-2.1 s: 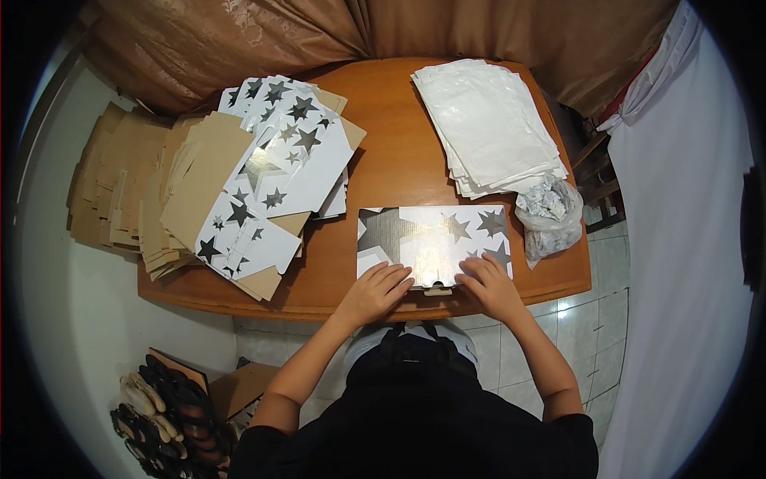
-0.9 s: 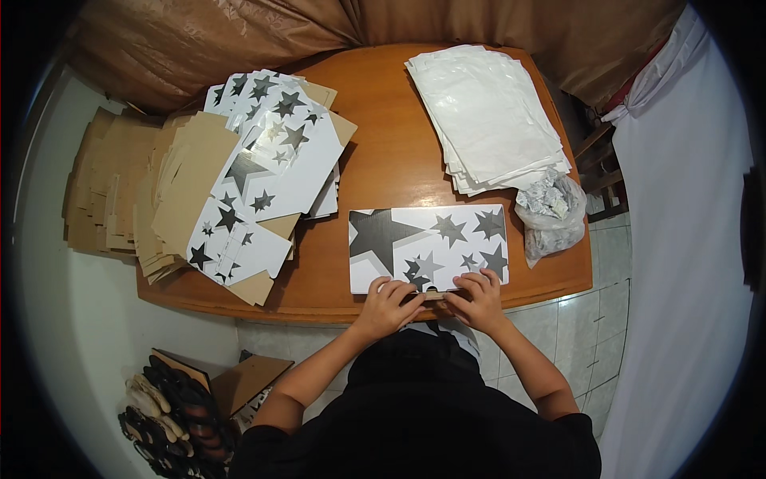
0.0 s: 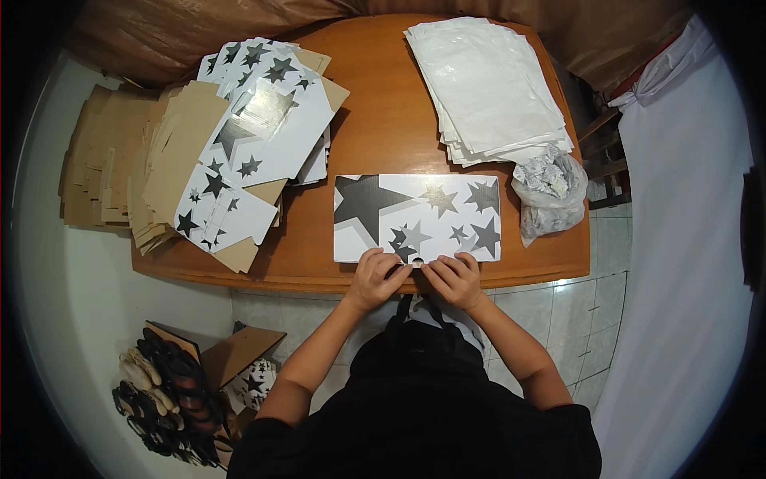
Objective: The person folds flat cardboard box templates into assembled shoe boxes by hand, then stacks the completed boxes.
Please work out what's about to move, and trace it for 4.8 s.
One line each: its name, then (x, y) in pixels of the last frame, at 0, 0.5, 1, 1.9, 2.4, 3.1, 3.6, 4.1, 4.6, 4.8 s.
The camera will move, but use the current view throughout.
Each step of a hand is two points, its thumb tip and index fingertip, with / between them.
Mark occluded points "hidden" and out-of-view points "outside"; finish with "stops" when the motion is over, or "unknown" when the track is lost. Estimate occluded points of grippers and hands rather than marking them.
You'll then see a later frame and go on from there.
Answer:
white star-patterned shoe box: (416, 219) (416, 218) (415, 216) (416, 208) (438, 210) (115, 372) hidden hidden hidden hidden
left hand: (402, 275)/(410, 270) (423, 269)/(419, 241) (423, 262)/(422, 229) (392, 295)/(370, 248) (406, 253)/(375, 207) (214, 336)/(147, 344) unknown
right hand: (433, 277)/(427, 268) (444, 255)/(445, 240) (460, 189)/(460, 175) (456, 290)/(469, 234) (466, 238)/(442, 208) (255, 313)/(171, 339) unknown

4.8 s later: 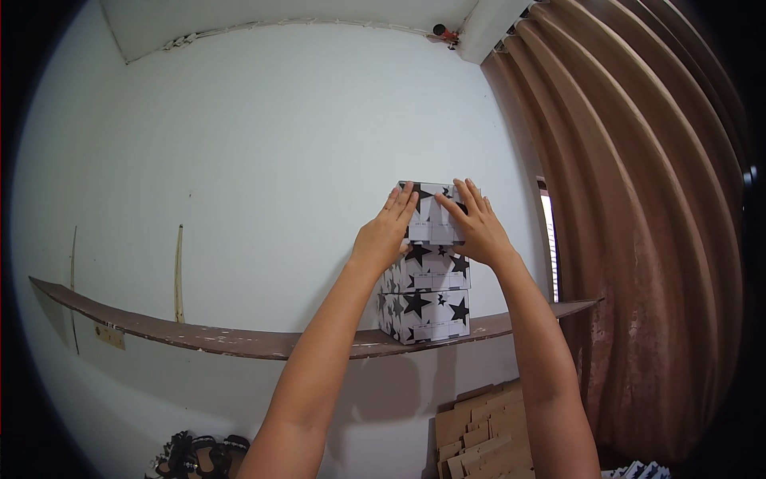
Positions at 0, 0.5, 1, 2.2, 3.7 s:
left hand: (404, 249)/(415, 194) (415, 260)/(409, 215) (426, 267)/(419, 230) (424, 303)/(388, 291) unknown
right hand: (457, 251)/(436, 197) (453, 246)/(443, 212) (427, 258)/(441, 228) (453, 281)/(470, 272) unknown

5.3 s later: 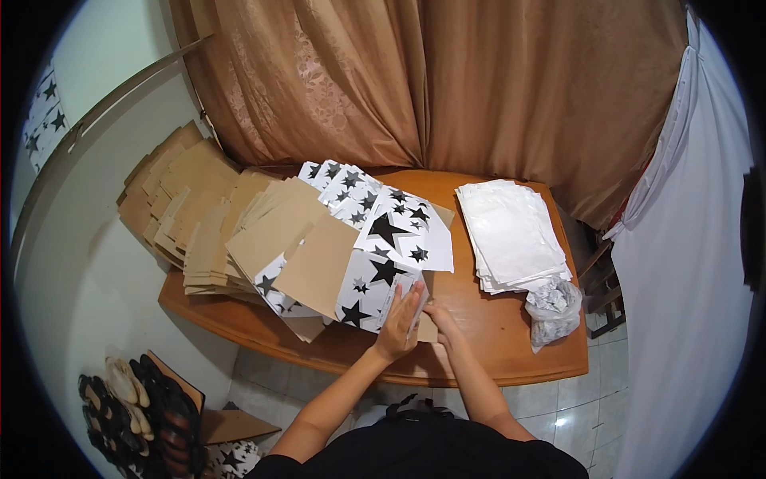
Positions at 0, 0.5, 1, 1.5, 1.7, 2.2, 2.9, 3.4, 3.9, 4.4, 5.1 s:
star-patterned cardboard shoe box template: (365, 266) (493, 298) (480, 301) (465, 294) (456, 300) (463, 299) (450, 306) (450, 307) (451, 310) (454, 308) (451, 301)
left hand: (417, 317)/(416, 290) (478, 294)/(460, 267) (478, 293)/(446, 244) (436, 339)/(428, 306) (435, 350)/(420, 320) (473, 302)/(481, 279) (455, 363)/(433, 317) (457, 366)/(436, 322) (446, 369)/(445, 342) (443, 394)/(465, 377) (454, 326)/(450, 315)
right hand: (417, 304)/(413, 298) (518, 305)/(513, 291) (508, 311)/(506, 295) (505, 290)/(504, 281) (497, 298)/(497, 291) (494, 301)/(498, 291) (476, 303)/(481, 279) (458, 320)/(467, 289) (460, 318)/(466, 286) (458, 312)/(467, 283) (464, 306)/(476, 283)

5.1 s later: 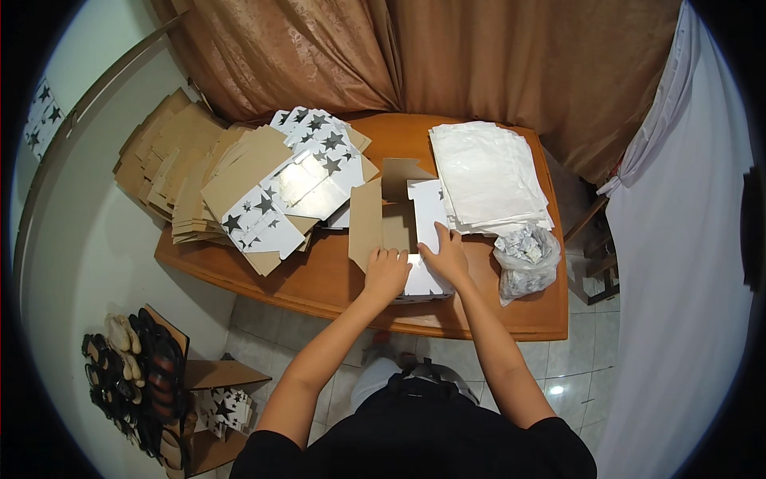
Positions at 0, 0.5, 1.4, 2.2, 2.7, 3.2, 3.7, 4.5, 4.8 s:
star-patterned cardboard shoe box template: (409, 239) (410, 240) (391, 247) (373, 248) (375, 245) (380, 246) (406, 248) (396, 254) (399, 252)
left hand: (410, 266)/(406, 254) (415, 263)/(407, 265) (393, 275)/(389, 275) (383, 191)/(390, 176) (373, 225)/(383, 218) (380, 225)/(382, 222) (372, 202)/(379, 198) (344, 271)/(339, 264) (354, 271)/(351, 254)
right hand: (423, 247)/(439, 223) (419, 246)/(438, 215) (397, 255)/(422, 228) (380, 258)/(406, 235) (381, 255)/(403, 233) (386, 254)/(404, 228) (425, 259)/(424, 227) (434, 257)/(429, 240) (424, 294)/(424, 272)

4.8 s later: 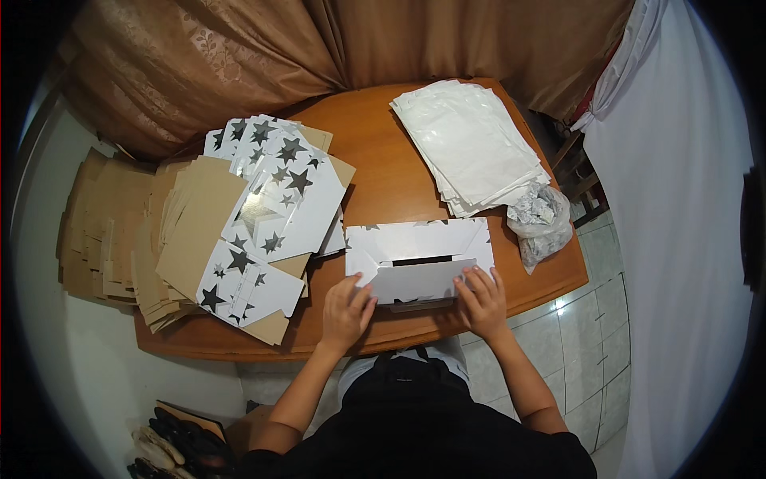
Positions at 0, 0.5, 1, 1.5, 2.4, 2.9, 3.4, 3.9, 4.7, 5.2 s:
star-patterned cardboard shoe box template: (420, 263) (419, 263) (419, 263) (422, 258) (414, 248) (420, 257) (457, 277) (469, 296) (420, 271) (415, 263)
left hand: (376, 301)/(368, 286) (393, 308)/(391, 281) (383, 299)/(378, 273) (349, 243)/(352, 243) (354, 290)/(340, 280) (380, 288)/(341, 272) (468, 336)/(431, 310) (457, 355)/(439, 330) (348, 244)/(334, 224) (351, 241)/(337, 219)
right hand: (460, 297)/(456, 276) (440, 304)/(440, 278) (449, 294)/(451, 269) (487, 239)/(477, 244) (482, 288)/(486, 268) (470, 227)/(472, 213) (508, 271)/(510, 262) (501, 312)/(486, 299) (477, 255)/(468, 244) (443, 276)/(436, 262)

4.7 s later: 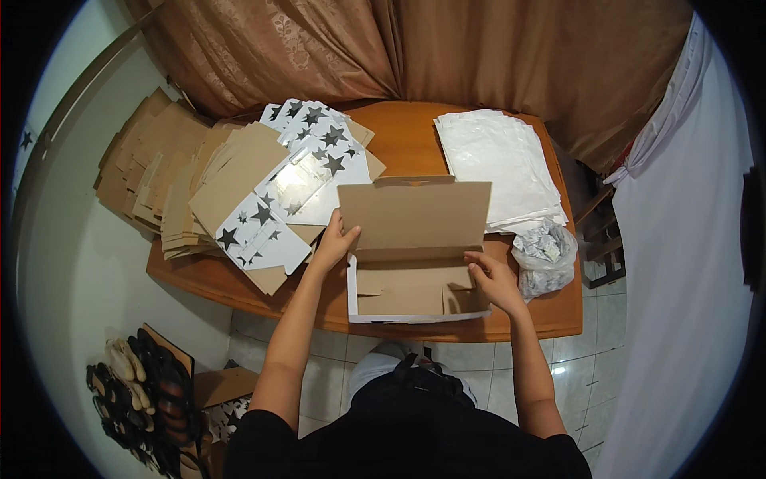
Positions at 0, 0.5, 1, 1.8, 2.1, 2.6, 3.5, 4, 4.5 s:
left hand: (361, 229)/(354, 208) (364, 227)/(358, 205) (358, 261)/(356, 244) (357, 260)/(355, 245) (352, 263)/(352, 250) (355, 287)/(348, 273) (342, 283)/(345, 286) (346, 280)/(341, 266) (459, 330)/(472, 314)
right hand: (471, 266)/(466, 256) (436, 279)/(433, 265) (365, 296)/(363, 268) (407, 311)/(389, 291) (405, 303)/(391, 288) (362, 307)/(357, 299) (368, 315)/(364, 303) (380, 314)/(373, 302) (495, 312)/(488, 301)

